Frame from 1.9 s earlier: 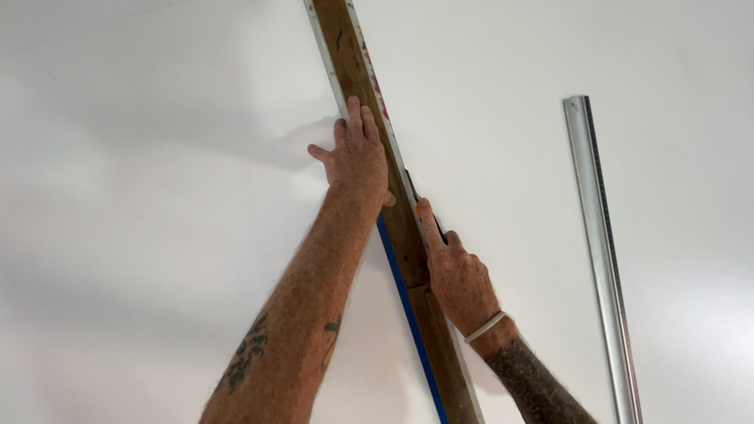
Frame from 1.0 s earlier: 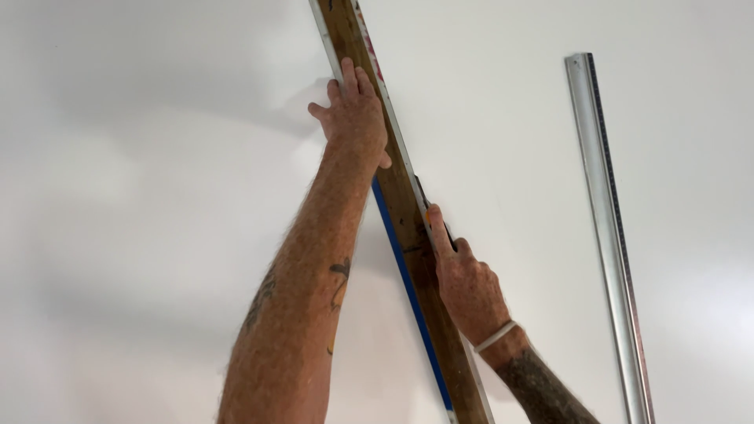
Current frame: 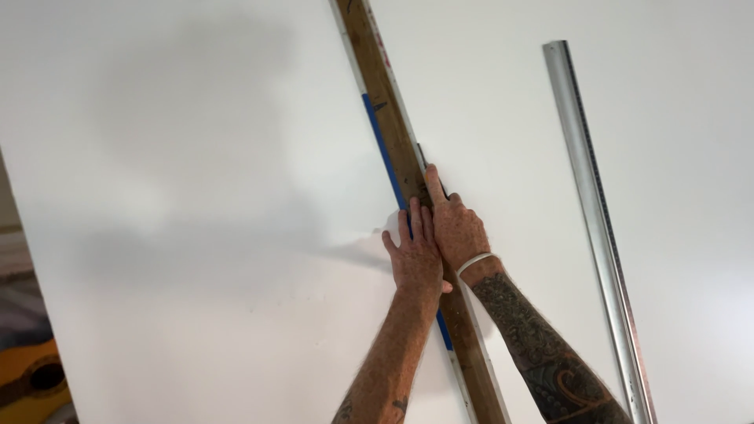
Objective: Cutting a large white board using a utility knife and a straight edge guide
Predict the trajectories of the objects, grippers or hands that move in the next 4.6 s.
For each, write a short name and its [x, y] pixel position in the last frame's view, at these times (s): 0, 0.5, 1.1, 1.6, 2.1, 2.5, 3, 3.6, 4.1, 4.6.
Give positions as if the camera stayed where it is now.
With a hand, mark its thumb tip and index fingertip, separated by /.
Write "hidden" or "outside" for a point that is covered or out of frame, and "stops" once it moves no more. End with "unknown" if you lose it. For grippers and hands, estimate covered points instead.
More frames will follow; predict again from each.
yellow and black utility knife: [435, 180] [442, 191] [453, 229] [464, 263] [475, 290] [482, 320] [485, 322] [482, 329] [486, 336] [494, 353]
left hand: [448, 288]/[424, 211] [449, 291]/[425, 212] [448, 294]/[425, 214] [444, 293]/[426, 215] [444, 294]/[426, 216] [446, 292]/[426, 215] [447, 319]/[441, 249] [455, 351]/[447, 281] [457, 354]/[446, 279] [462, 355]/[446, 278]
right hand: [433, 211]/[428, 164] [447, 228]/[435, 177] [459, 269]/[449, 217] [469, 293]/[460, 252] [482, 323]/[470, 283] [492, 350]/[478, 309] [490, 353]/[482, 309] [487, 361]/[477, 314] [493, 370]/[481, 325] [500, 386]/[490, 341]

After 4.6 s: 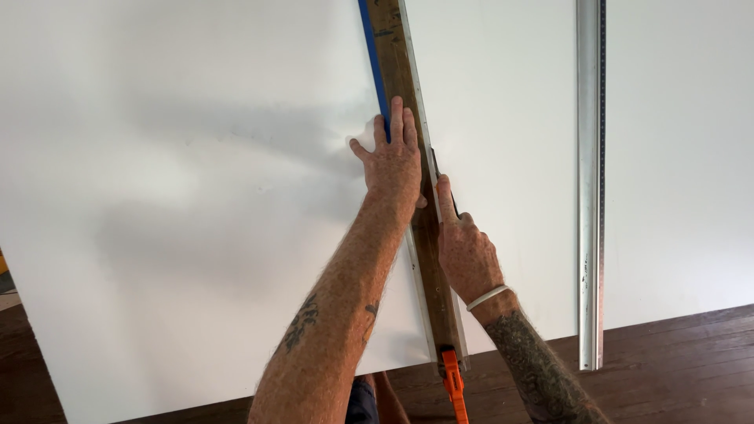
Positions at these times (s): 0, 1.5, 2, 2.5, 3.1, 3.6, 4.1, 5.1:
yellow and black utility knife: [445, 193] [458, 252] [461, 267] [464, 276] [466, 284] [469, 295] [471, 306] [472, 307]
left hand: [414, 207]/[407, 117] [425, 209]/[406, 112] [424, 209]/[406, 111] [426, 208]/[409, 115] [436, 283]/[432, 201] [436, 282]/[432, 200] [439, 286]/[434, 213] [448, 342]/[433, 329]
right hand: [447, 229]/[443, 178] [463, 290]/[457, 243] [468, 306]/[461, 259] [465, 310]/[464, 266] [465, 319]/[463, 270] [468, 330]/[466, 281] [469, 341]/[469, 294] [472, 349]/[470, 300]

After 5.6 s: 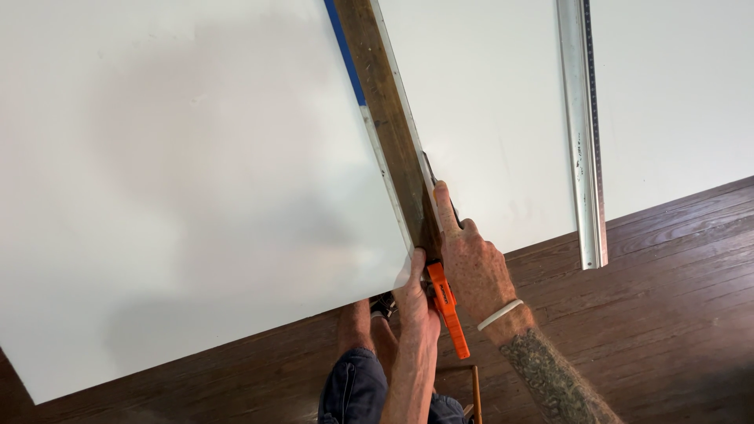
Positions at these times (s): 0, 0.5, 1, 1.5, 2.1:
yellow and black utility knife: [442, 197] [446, 214] [453, 239] [460, 260] [466, 287]
right hand: [451, 245]/[441, 189] [452, 260]/[444, 206] [467, 285]/[453, 231] [470, 304]/[459, 253] [491, 329]/[466, 280]

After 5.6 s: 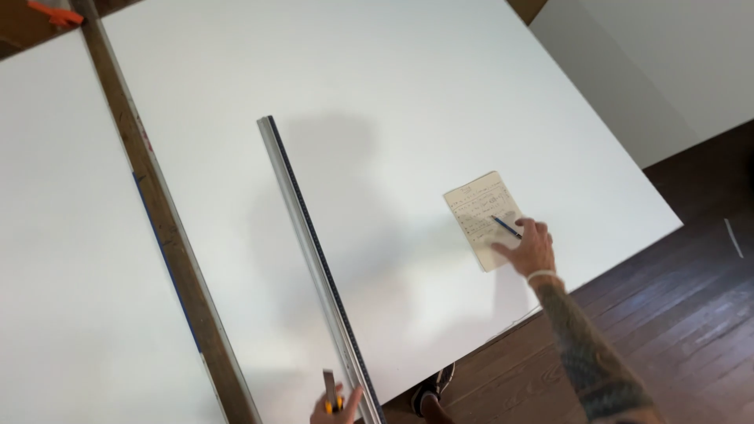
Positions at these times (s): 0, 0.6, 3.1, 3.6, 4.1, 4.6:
yellow and black utility knife: hidden [346, 352] outside outside outside outside
long aluminium ruler: hidden [322, 250] outside outside outside outside
cream paper notebook: [485, 220] [490, 219] hidden hidden outside outside
blue pen: [507, 227] [533, 207] hidden hidden outside outside
right hand: [491, 248]/[514, 226] [509, 220]/[525, 214] unknown

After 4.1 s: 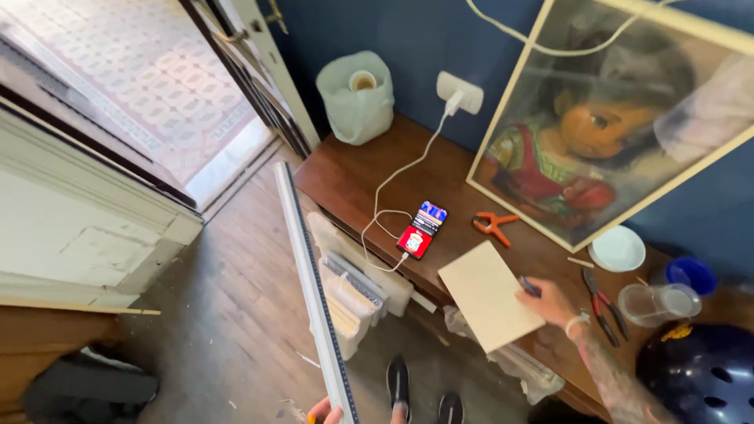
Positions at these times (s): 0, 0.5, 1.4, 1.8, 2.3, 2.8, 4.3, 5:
yellow and black utility knife: [313, 418] [305, 378] [319, 338] [322, 325] [340, 312] [356, 299] [402, 275] [403, 275]
long aluminium ruler: [316, 300] [311, 264] [314, 237] [316, 229] [327, 225] [336, 218] [343, 179] [343, 179]
cream paper notebook: [491, 294] [476, 274] stops
blue pen: [529, 287] [529, 261] stops
smartphone with lit screen: [422, 230] [422, 230] [422, 223] [421, 222] [426, 224] [420, 220] [418, 212] [417, 209]
left hand: [325, 406]/[310, 415] [315, 367]/[319, 373] [336, 318]/[336, 316] [338, 306]/[339, 304] [354, 294]/[356, 292] [369, 282]/[370, 283] [413, 256]/[408, 261] [409, 259]/[407, 258]
right hand: [518, 295]/[519, 283] [516, 265]/[523, 254] [396, 247]/[377, 228] [399, 254]/[386, 231] [406, 264]/[394, 241] [401, 253]/[401, 250] [402, 230]/[431, 206] [405, 229]/[430, 205]

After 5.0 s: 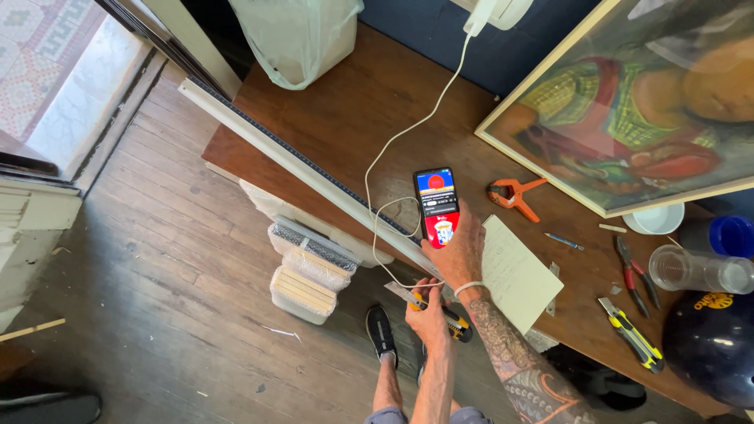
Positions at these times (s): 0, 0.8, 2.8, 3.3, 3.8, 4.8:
yellow and black utility knife: [431, 311] [421, 334] outside outside outside outside
left hand: [436, 286]/[429, 281] [421, 305]/[413, 300] unknown
right hand: [424, 243]/[460, 203] [441, 277]/[443, 261] outside outside outside outside

